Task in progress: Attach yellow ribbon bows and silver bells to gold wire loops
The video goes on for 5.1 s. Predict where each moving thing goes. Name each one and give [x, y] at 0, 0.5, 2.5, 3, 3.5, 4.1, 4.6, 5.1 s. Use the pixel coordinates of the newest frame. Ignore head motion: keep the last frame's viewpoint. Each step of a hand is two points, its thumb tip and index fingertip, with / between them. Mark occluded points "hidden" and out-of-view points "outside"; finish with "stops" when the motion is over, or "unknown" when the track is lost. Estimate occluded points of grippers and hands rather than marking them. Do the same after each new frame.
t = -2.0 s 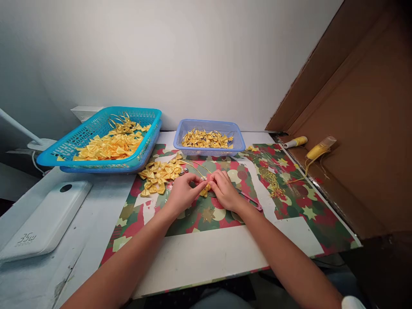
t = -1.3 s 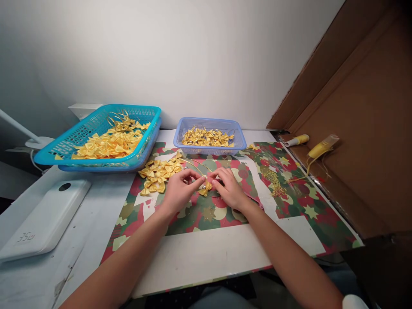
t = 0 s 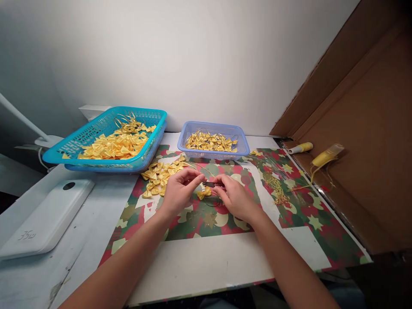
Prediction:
pink thread snips: [214, 185] [239, 177] [246, 185] stops
right hand: [216, 187]/[212, 186] [239, 180]/[239, 179] [374, 193]/[362, 193] [368, 200]/[360, 198] [362, 199]/[355, 197] [361, 199]/[353, 197] [360, 199]/[351, 197] [356, 199]/[349, 197]

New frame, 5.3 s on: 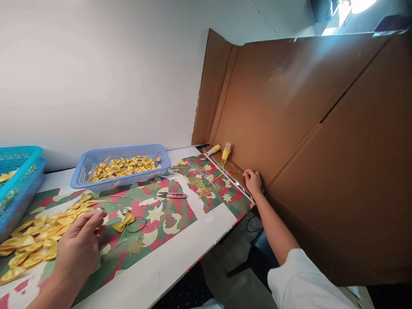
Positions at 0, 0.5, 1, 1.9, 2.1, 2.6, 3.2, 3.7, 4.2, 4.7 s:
yellow ribbon bow with gold loop: [124, 222] [124, 222] [124, 222] [128, 237] [131, 238] [119, 233] [116, 237] stops
left hand: [107, 213]/[102, 214] [90, 209]/[93, 214] [98, 221]/[100, 231] [127, 231]/[128, 235] [129, 234]/[130, 239] [119, 226]/[113, 228] [112, 226]/[105, 227] [120, 229]/[112, 226] [121, 232]/[117, 226] [120, 234]/[117, 231]
right hand: [245, 174]/[243, 174] [253, 171]/[250, 168] [139, 226]/[138, 225] [122, 230]/[121, 233] [124, 227]/[124, 230] [129, 225]/[126, 231] [128, 228]/[127, 235] [130, 226]/[130, 232] [129, 228]/[130, 233] [122, 236]/[121, 236]

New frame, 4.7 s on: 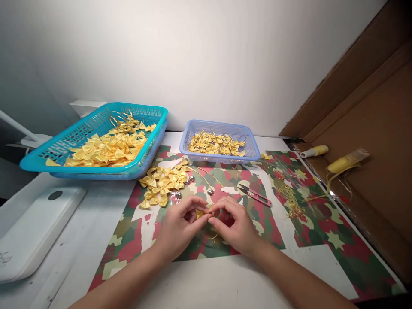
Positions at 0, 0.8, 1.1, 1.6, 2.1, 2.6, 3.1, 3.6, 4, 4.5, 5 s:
left hand: [209, 214]/[206, 209] [208, 214]/[203, 218] [207, 213]/[204, 215] [207, 213]/[204, 212] [208, 212]/[201, 216] [206, 212]/[204, 215] [208, 212]/[207, 211] [208, 212]/[211, 211] [206, 210]/[204, 213] [208, 210]/[210, 208] [208, 210]/[210, 212]
right hand: [211, 218]/[210, 216] [213, 213]/[216, 219] [212, 213]/[217, 218] [215, 210]/[215, 215] [216, 211]/[216, 217] [216, 212]/[216, 216] [216, 210]/[216, 217] stops

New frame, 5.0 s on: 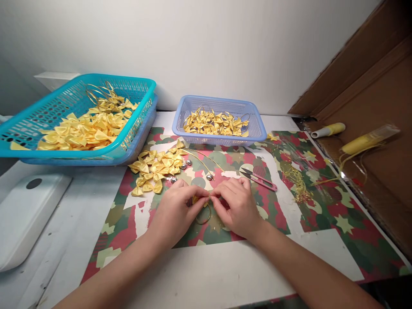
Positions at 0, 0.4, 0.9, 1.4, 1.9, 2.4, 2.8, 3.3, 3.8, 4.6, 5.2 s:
yellow ribbon bow with gold loop: [202, 202] [202, 202] [204, 204] [210, 207] [210, 205] [210, 205] [210, 204] [208, 210] stops
left hand: [206, 196]/[209, 198] [205, 196]/[208, 199] [212, 197]/[208, 207] [214, 199]/[212, 209] [212, 197]/[209, 206] [213, 198]/[209, 208] [212, 197]/[208, 206] [210, 202]/[213, 197] [206, 204]/[212, 200] [201, 207]/[207, 209] [205, 208]/[209, 207]
right hand: [214, 194]/[214, 200] [214, 195]/[215, 201] [215, 194]/[216, 201] [216, 196]/[217, 201] [215, 196]/[215, 203] [215, 195]/[214, 203] [217, 194]/[216, 203] [215, 197]/[214, 205] [217, 201]/[215, 210] [219, 201]/[217, 210] [220, 199]/[220, 208]

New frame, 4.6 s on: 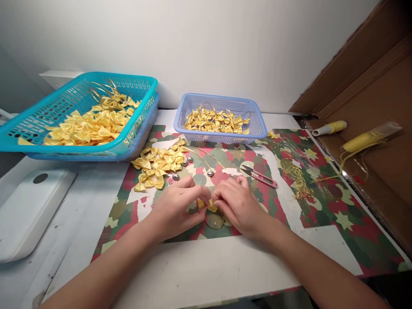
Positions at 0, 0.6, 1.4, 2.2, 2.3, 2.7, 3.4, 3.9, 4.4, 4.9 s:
left hand: [202, 202]/[208, 204] [206, 203]/[210, 202] [205, 198]/[205, 206] [207, 199]/[203, 207] [207, 198]/[203, 206] [206, 199]/[205, 207] [214, 201]/[208, 206] stops

